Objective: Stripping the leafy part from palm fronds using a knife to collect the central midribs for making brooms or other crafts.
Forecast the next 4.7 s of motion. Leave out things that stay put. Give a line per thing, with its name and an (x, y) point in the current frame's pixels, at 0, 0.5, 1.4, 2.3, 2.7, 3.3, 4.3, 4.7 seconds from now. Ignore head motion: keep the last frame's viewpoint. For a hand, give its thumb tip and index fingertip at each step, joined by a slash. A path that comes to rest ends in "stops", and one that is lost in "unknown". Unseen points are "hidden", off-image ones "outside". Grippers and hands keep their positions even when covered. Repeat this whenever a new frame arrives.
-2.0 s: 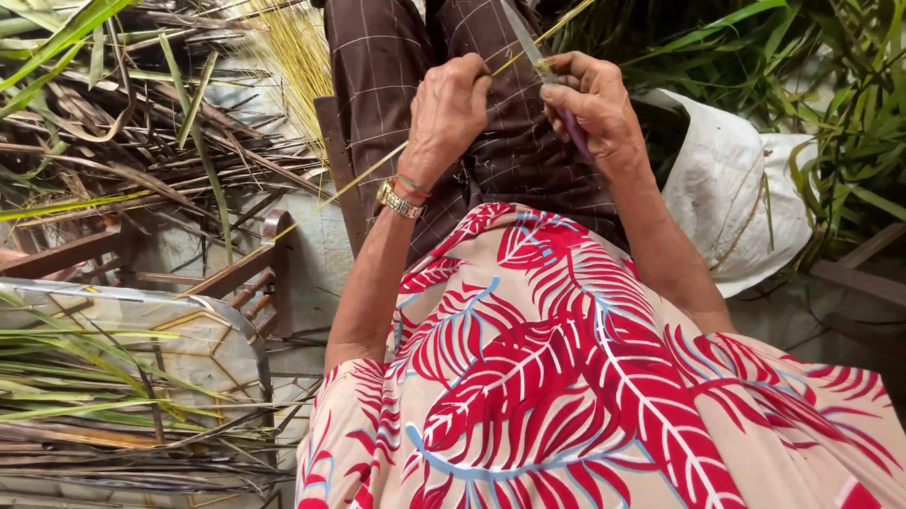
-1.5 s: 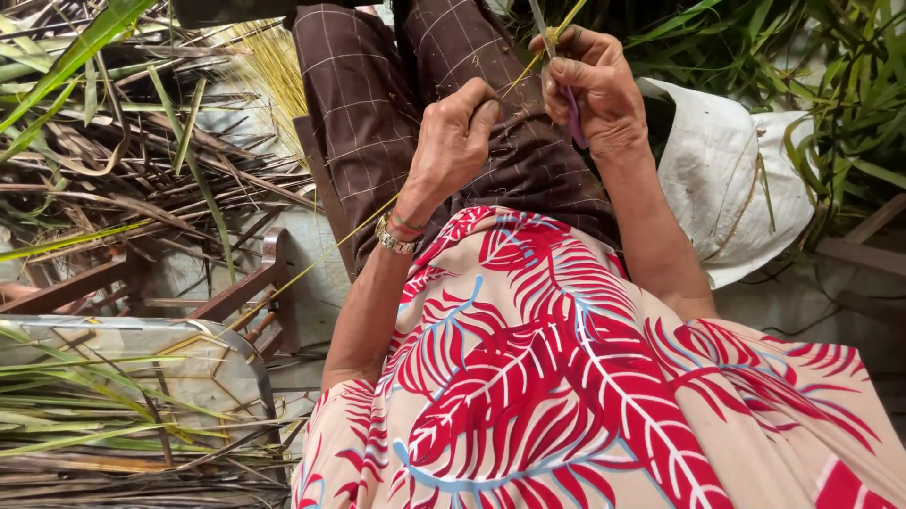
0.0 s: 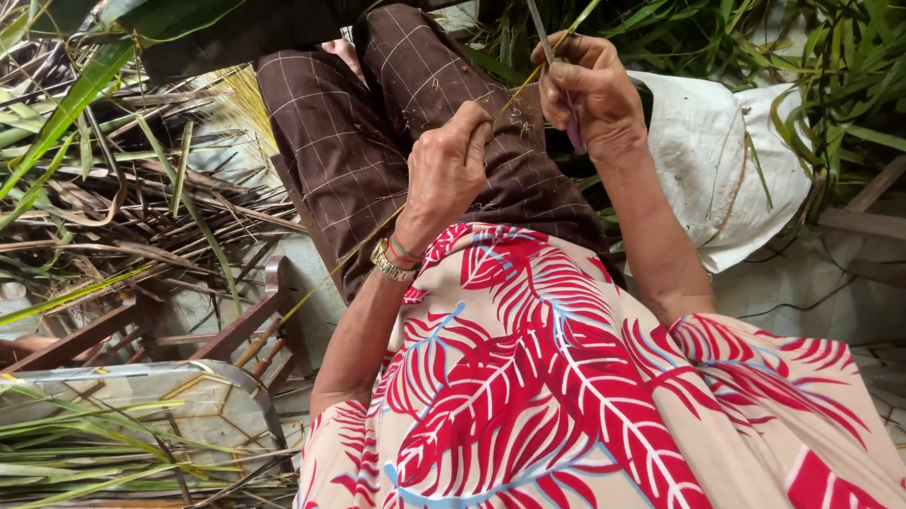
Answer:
knife with purple handle: (555, 68) outside (704, 9) (698, 29) (544, 86) (489, 128) (501, 122) (495, 134)
thin yellow palm midrib: (439, 170) (411, 188) (416, 183) (427, 191) hidden hidden hidden hidden
left hand: (485, 125)/(483, 132) (454, 138)/(456, 147) (448, 139)/(455, 149) (472, 149)/(467, 157) (207, 105)/(210, 146) (172, 214)/(173, 212) unknown
right hand: (547, 72)/(537, 59) outside outside outside (537, 95)/(539, 87) (481, 132)/(485, 118) (492, 125)/(495, 111) (487, 137)/(488, 124)

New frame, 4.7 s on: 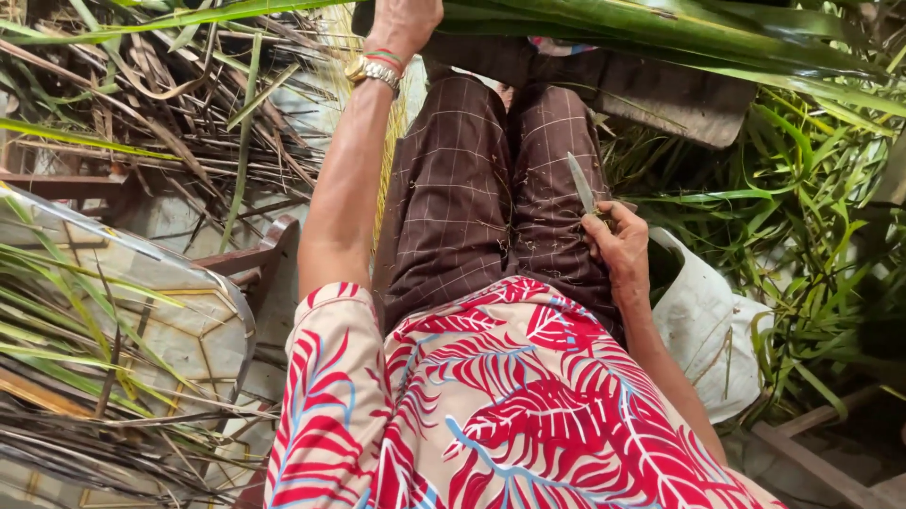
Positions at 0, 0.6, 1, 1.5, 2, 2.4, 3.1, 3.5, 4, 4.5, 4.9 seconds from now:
knife with purple handle: (595, 218) (587, 206) (595, 208) (599, 216) (602, 216) (603, 216) (623, 231) (620, 236) (662, 204) (817, 264) (735, 245)
green palm leaflet with midrib: hidden (665, 17) (739, 90) (694, 119) (660, 135) (616, 141) (630, 160) (609, 165) (651, 187) (670, 161) (694, 151)
right hand: (588, 217)/(592, 207) (577, 204)/(583, 198) (588, 209)/(593, 202) (592, 218)/(593, 214) (595, 219)/(594, 217) (596, 217)/(595, 220) (617, 234)/(615, 235) (614, 239)/(615, 238) (652, 198)/(654, 199) (837, 243)/(840, 234) (735, 215)/(709, 222)

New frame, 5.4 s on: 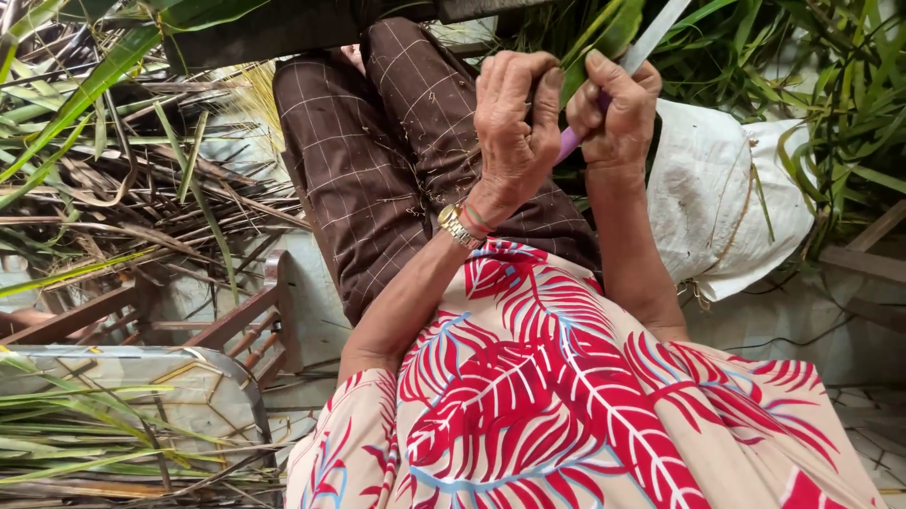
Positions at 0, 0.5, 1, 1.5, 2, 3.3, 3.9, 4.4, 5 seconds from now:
knife with purple handle: (623, 73) (748, 16) (550, 110) (539, 103) (538, 101) (606, 62) (560, 98) (611, 74) (655, 55)
green palm leaflet with midrib: (606, 28) (487, 1) (573, 41) (569, 48) (566, 50) (585, 43) (627, 52) (605, 49) (611, 50)
left hand: (550, 73)/(556, 73) (472, 19)/outside (530, 100)/(542, 91) (522, 93)/(530, 81) (526, 91)/(523, 94) (477, 138)/(479, 134) (501, 119)/(514, 111) (469, 127)/(475, 126) (433, 144)/(438, 153)
right hand: (590, 55)/(601, 86) outside/(765, 5) (546, 118)/(541, 87) (534, 100)/(533, 85) (531, 95)/(539, 91) (601, 36)/(606, 40) (550, 103)/(544, 87) (611, 44)/(605, 34) (664, 18)/(662, 44)

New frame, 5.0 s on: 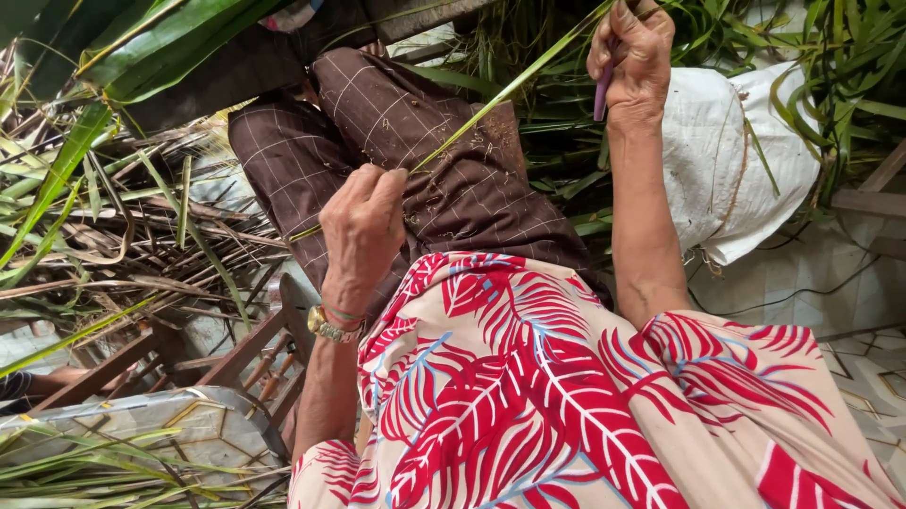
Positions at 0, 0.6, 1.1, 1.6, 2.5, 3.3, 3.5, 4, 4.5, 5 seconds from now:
knife with purple handle: (612, 40) (703, 12) (821, 7) (736, 39) (541, 140) (606, 36) (617, 18) outside outside (750, 31)
green palm leaflet with midrib: (559, 48) (550, 59) (453, 31) (565, 20) (605, 49) (583, 39) (574, 44) (542, 66) (517, 68) outside
left hand: (391, 176)/(399, 183) (312, 212)/(314, 209) (262, 225)/(262, 219) (469, 134)/(479, 106) (531, 115)/(539, 117) (489, 156)/(488, 165) (472, 187)/(464, 187) (389, 223)/(388, 231) (312, 241)/(307, 250) (333, 172)/(340, 179)
right hand: outside/(618, 27) outside outside (735, 43)/(747, 25) (534, 147)/(537, 111) (623, 2)/outside outside/(624, 5) outside outside (703, 9)/(749, 14)

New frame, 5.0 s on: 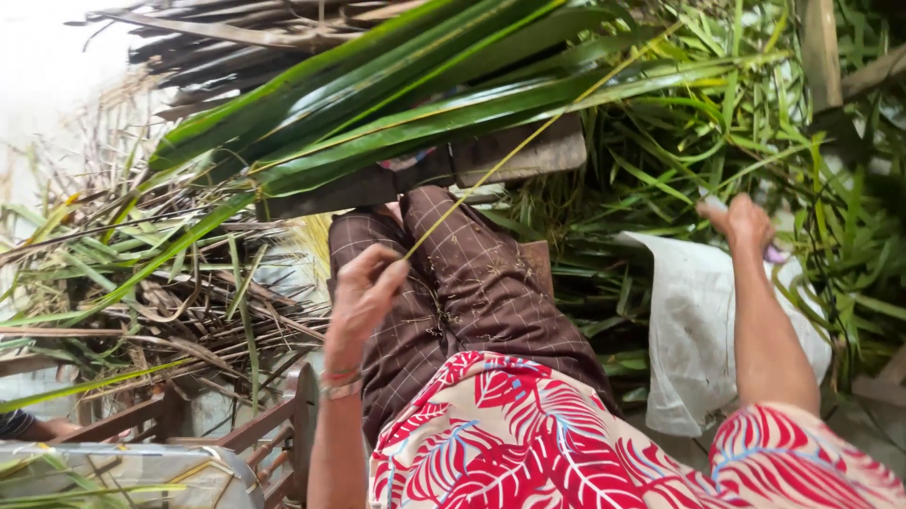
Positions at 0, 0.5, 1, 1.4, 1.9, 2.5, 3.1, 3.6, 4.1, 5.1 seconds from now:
knife with purple handle: (736, 223) (621, 223) (547, 238) (592, 207) (549, 249) (554, 236) (596, 209) (619, 197) (569, 217) (540, 248)
green palm leaflet with midrib: (531, 139) (596, 142) (643, 171) (623, 175) (604, 194) (583, 200) (581, 212) (581, 209) (567, 212) (593, 203)
left hand: (403, 265)/(406, 271) (509, 227)/(513, 229) (536, 245)/(537, 247) (524, 247)/(523, 254) (533, 245)/(535, 248) (541, 241)/(536, 252) (523, 268)/(519, 282) (478, 297)/(474, 312) (483, 284)/(477, 300) (526, 249)/(533, 252)
right hand: (696, 203)/(734, 212) (615, 239)/(619, 211) (543, 240)/(540, 229) (583, 208)/(579, 193) (544, 252)/(541, 234) (550, 239)/(546, 228) (588, 203)/(593, 201) (612, 185)/(620, 185) (563, 226)/(559, 216) (531, 255)/(536, 237)

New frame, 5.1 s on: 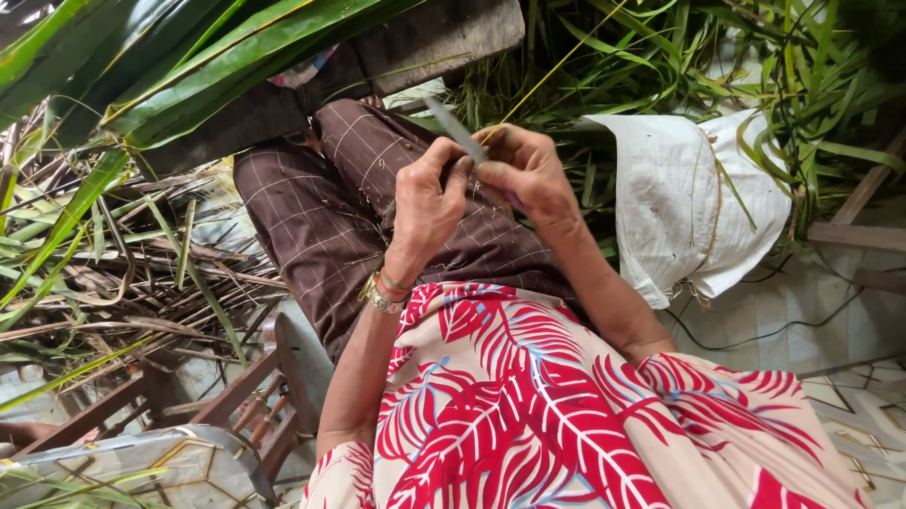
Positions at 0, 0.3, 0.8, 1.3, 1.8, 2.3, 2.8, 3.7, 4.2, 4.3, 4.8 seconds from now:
knife with purple handle: (481, 157) (515, 122) (568, 74) (599, 59) (506, 130) (538, 109) (481, 156) (577, 85) (554, 104) (544, 112) (539, 116)
green palm leaflet with midrib: (535, 89) (514, 113) (514, 116) (493, 141) (487, 143) (495, 144) (481, 143) (469, 150) (464, 156) (467, 145) (462, 159)
left hand: (464, 161)/(473, 164) (461, 175)/(461, 181) (433, 200)/(432, 209) (399, 234)/(401, 239) (423, 211)/(424, 222) (433, 216)/(441, 226) (443, 190)/(443, 188) (386, 220)/(387, 229) (452, 168)/(453, 164) (463, 146)/(462, 149) (467, 155)/(468, 159)
right hand: (472, 167)/(474, 144) (507, 133)/(502, 119) (560, 76)/(549, 67) (593, 47)/(581, 42) (504, 140)/(497, 115) (533, 118)/(523, 102) (481, 165)/(475, 140) (570, 73)/(560, 66) (540, 101)/(535, 91) (531, 111)/(525, 100) (525, 113)/(518, 103)

